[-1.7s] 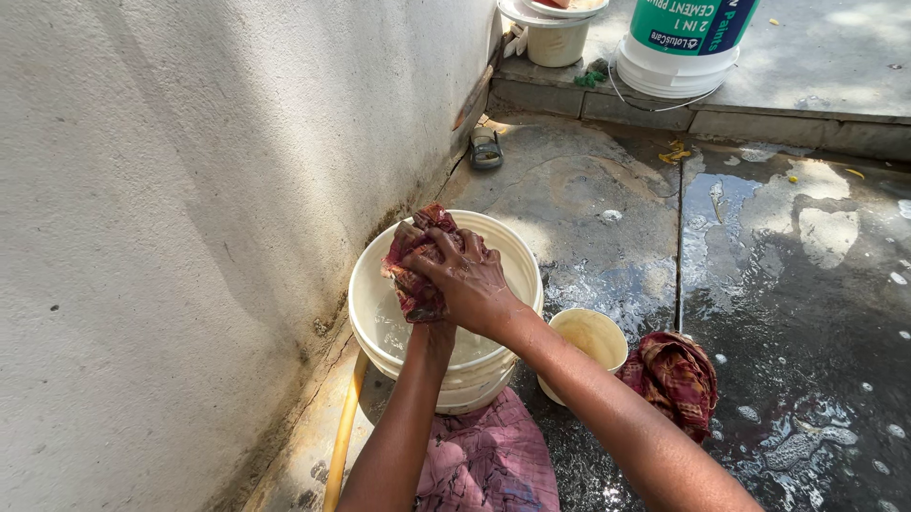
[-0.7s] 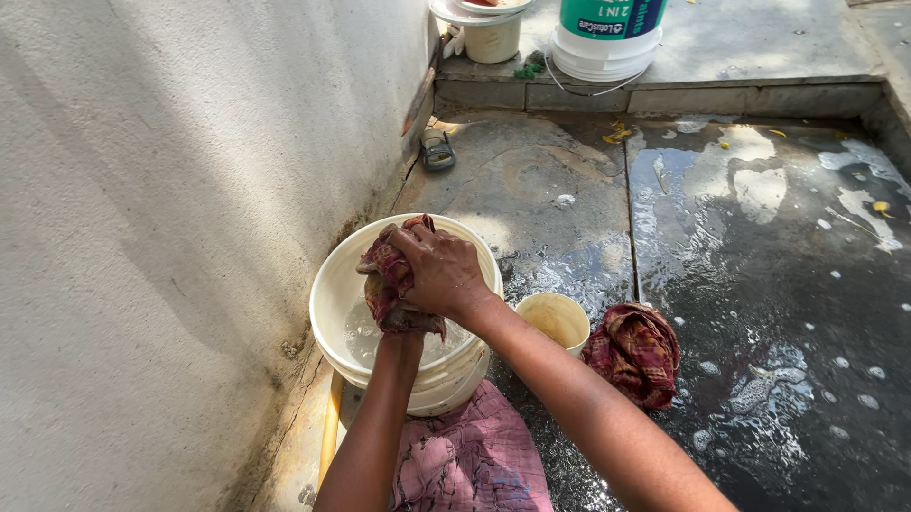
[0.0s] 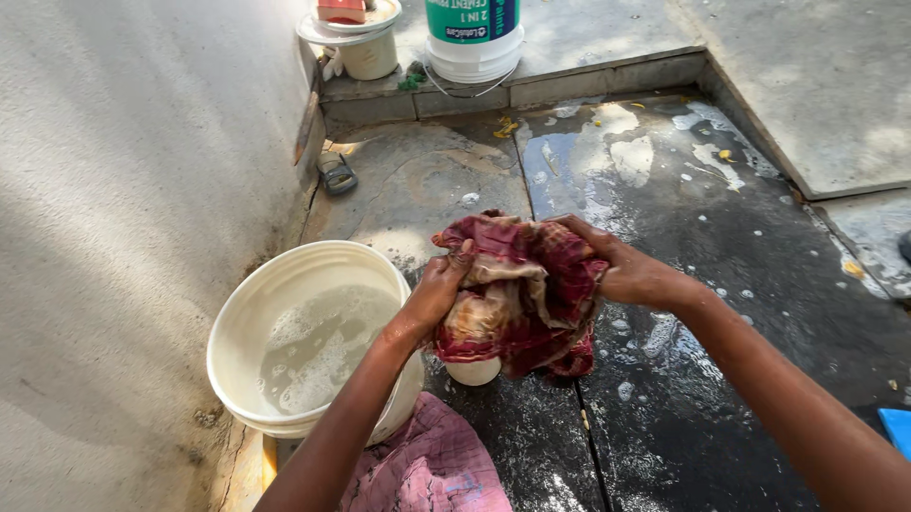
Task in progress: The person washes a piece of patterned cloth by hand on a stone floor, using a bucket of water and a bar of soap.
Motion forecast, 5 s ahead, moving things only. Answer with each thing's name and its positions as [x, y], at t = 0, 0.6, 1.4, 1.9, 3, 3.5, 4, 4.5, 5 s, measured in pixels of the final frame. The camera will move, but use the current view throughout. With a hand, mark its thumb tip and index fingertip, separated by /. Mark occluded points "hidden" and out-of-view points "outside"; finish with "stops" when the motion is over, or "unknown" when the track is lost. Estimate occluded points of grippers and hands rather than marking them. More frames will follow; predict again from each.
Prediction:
maroon and beige striped cloth: [515, 296] [690, 308] [730, 341] [827, 148] [702, 354] stops
blue soap bar: [898, 430] [898, 430] [898, 430] [898, 430] outside [899, 431] [892, 429] [758, 389] [616, 385]
cream plastic mug: [473, 368] [473, 368] [473, 368] [473, 368] [473, 368] [473, 368] [470, 329] [507, 362] [308, 257]
left hand: [471, 250]/[485, 270] [662, 245]/[642, 245] [600, 278]/[611, 247] outside [566, 415]/[574, 408] [556, 394]/[565, 380] [484, 346]/[474, 298] [504, 386]/[520, 357] [312, 301]/[341, 259]
right hand: [560, 283]/[545, 223] [745, 380]/[727, 288] outside outside [876, 452]/[907, 419] [872, 440]/[893, 410] [855, 430]/outside [737, 388]/[761, 357] [604, 387]/[607, 357]

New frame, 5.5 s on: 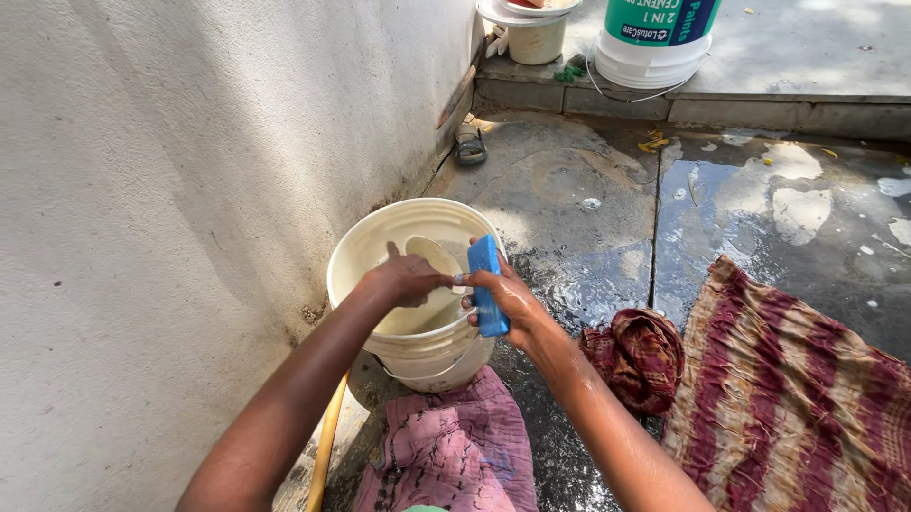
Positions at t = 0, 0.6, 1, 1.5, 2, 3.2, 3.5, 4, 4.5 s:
maroon and beige striped cloth: [797, 405] [797, 405] [797, 405] [797, 405] [797, 405] [797, 405] [822, 441] [818, 447] [827, 439]
blue soap bar: [488, 286] [536, 291] [657, 314] [792, 433] outside [812, 503] [704, 456] [747, 410] [820, 471]
cream plastic mug: [431, 270] [431, 268] [456, 217] [641, 424] [575, 342] [556, 353] stops
left hand: [421, 301]/[450, 287] [442, 295]/[430, 296] [456, 186]/[466, 161] [757, 432]/[788, 444] [599, 357]/[598, 347] outside outside outside outside
right hand: [465, 281]/[474, 242] [516, 285]/[523, 253] [642, 297]/[639, 280] [796, 399]/[760, 384] outside [844, 483]/[798, 460] [692, 475]/[682, 444] [713, 417]/[703, 383] [788, 482]/[777, 451]

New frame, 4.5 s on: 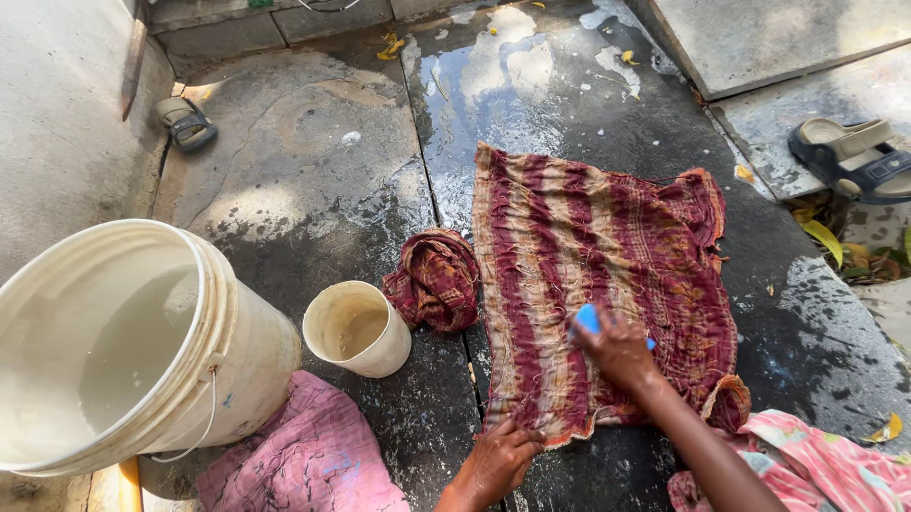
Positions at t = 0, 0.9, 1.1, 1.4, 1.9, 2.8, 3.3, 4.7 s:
maroon and beige striped cloth: [598, 289] [598, 288] [600, 289] [597, 293] [599, 299] [600, 295] [590, 307] [612, 324]
blue soap bar: [595, 323] [705, 405] [739, 398] [594, 374] [566, 380] [656, 334] [677, 289] [689, 315]
left hand: [528, 460]/[539, 450] [624, 449]/[639, 419] [637, 429]/[652, 423] [577, 441]/[565, 429] [587, 450]/[560, 438] [615, 394]/[608, 379] [601, 422]/[586, 404] [555, 386]/[550, 347]
right hand: [586, 337]/[572, 315] [749, 382]/[729, 365] [777, 373]/[763, 356] [591, 394]/[579, 364] [562, 386]/[539, 371] [639, 346]/[639, 319] [657, 291]/[671, 283] [673, 325]/[676, 301]

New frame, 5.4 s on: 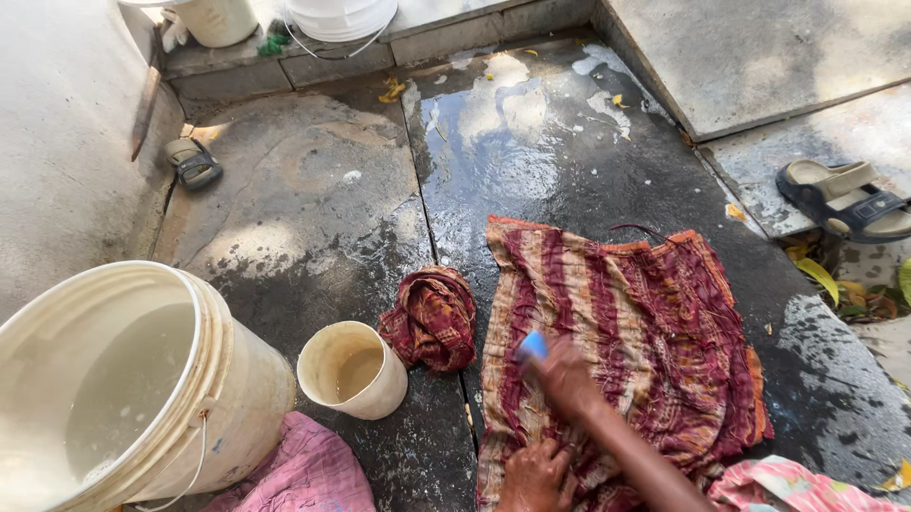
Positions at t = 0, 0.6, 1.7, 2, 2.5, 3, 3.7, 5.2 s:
maroon and beige striped cloth: [619, 353] [623, 350] [616, 359] [625, 359] [617, 363] [617, 371] [628, 384] [648, 390]
blue soap bar: [534, 348] [536, 333] [514, 345] [538, 350] [552, 303] [615, 286] [713, 368] [611, 309]
left hand: [569, 475]/[564, 455] [543, 426]/[544, 410] [550, 453]/[559, 426] [555, 456]/[567, 440] [514, 373]/[533, 356] [515, 412]/[530, 406] [500, 392]/[501, 402] [588, 398]/[569, 391]
right hand: [525, 359]/[524, 348] [540, 354]/[525, 328] [525, 369]/[494, 356] [541, 370]/[519, 352] [546, 319]/[542, 293] [607, 313]/[594, 281] [680, 378]/[683, 344] [615, 333]/[590, 311]

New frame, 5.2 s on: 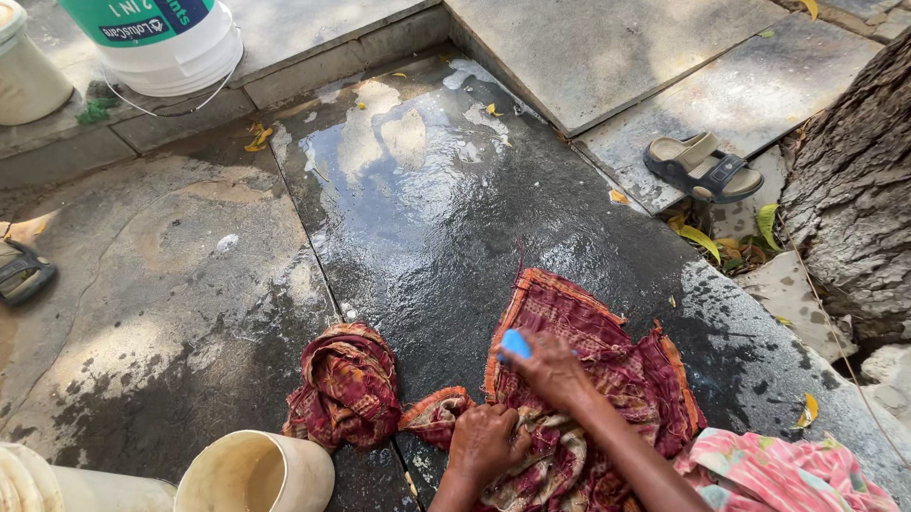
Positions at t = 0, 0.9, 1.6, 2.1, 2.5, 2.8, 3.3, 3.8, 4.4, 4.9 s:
maroon and beige striped cloth: [576, 405] [566, 399] [562, 385] [567, 401] [563, 421] [550, 427] [543, 434] [544, 430] [545, 415] [541, 418]
blue soap bar: [515, 346] [760, 410] stops
left hand: [524, 433]/[505, 430] [519, 432]/[500, 433] [515, 427]/[499, 429] [517, 429]/[499, 429] [517, 439]/[502, 431] [516, 454]/[500, 410] [524, 445]/[503, 399] [499, 422]/[484, 377] outside/[538, 479] outside/[509, 503]
right hand: [534, 354]/[505, 339] [750, 336]/[744, 333] [507, 317]/[525, 286] [501, 337]/[513, 305] [494, 389]/[503, 351] [505, 364]/[520, 329] [522, 379]/[536, 347] [521, 382]/[536, 348] [522, 378]/[535, 344] [476, 406]/[477, 363]

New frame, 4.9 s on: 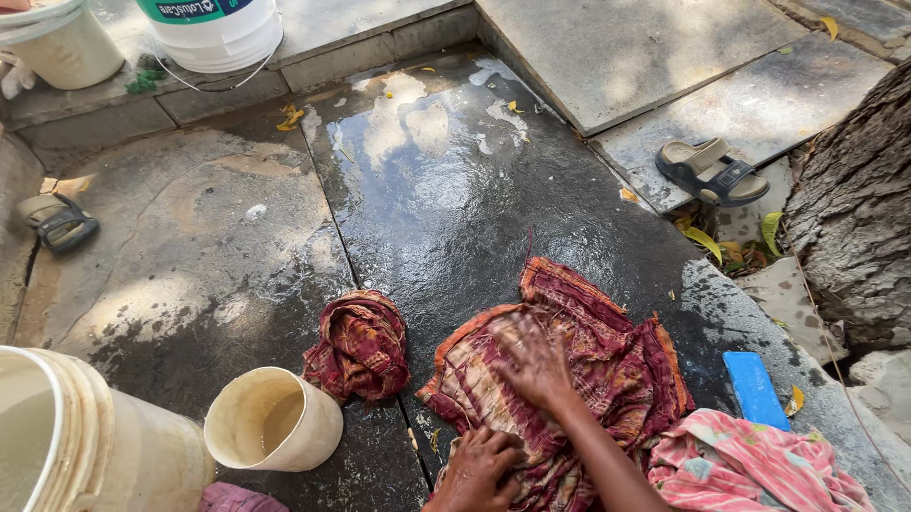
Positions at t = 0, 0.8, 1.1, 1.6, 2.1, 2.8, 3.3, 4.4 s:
maroon and beige striped cloth: [555, 387] [556, 392] [553, 420] [559, 384] [543, 369] [543, 357] stops
left hand: [509, 484]/[520, 460] [501, 430]/[484, 380] [498, 399]/[487, 401] [528, 327]/[514, 297] [507, 373]/[488, 341] [512, 381]/[513, 352] [518, 389]/[511, 356] [526, 384]/[516, 348]
right hand: [494, 372]/[497, 336] [567, 351]/[576, 321] [581, 357]/[586, 350] [565, 309]/[574, 288] [526, 385]/[532, 354] [538, 390]/[539, 351] [524, 384]/[534, 352] [544, 397]/[554, 363]

